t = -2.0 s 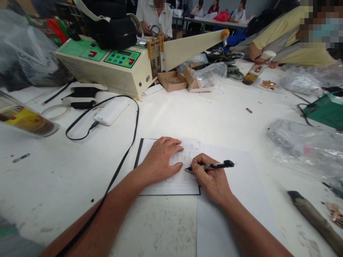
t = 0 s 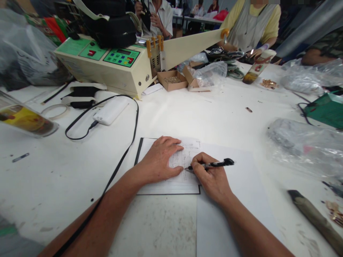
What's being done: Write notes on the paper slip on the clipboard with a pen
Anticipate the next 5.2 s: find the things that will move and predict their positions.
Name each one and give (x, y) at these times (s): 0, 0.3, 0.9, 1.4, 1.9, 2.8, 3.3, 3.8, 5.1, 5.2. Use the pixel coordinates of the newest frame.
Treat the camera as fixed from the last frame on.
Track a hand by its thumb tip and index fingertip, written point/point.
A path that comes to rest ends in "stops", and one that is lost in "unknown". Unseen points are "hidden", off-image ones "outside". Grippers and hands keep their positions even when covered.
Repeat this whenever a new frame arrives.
black ballpoint pen: (210, 165) (210, 165) (212, 166) (212, 168) (214, 168) (214, 174) stops
right hand: (195, 164)/(195, 170) (195, 163)/(195, 170) (196, 164)/(196, 171) (197, 166)/(197, 172) (197, 165)/(200, 175) (194, 167)/(195, 170) (195, 167)/(197, 176) (194, 168)/(197, 177) stops

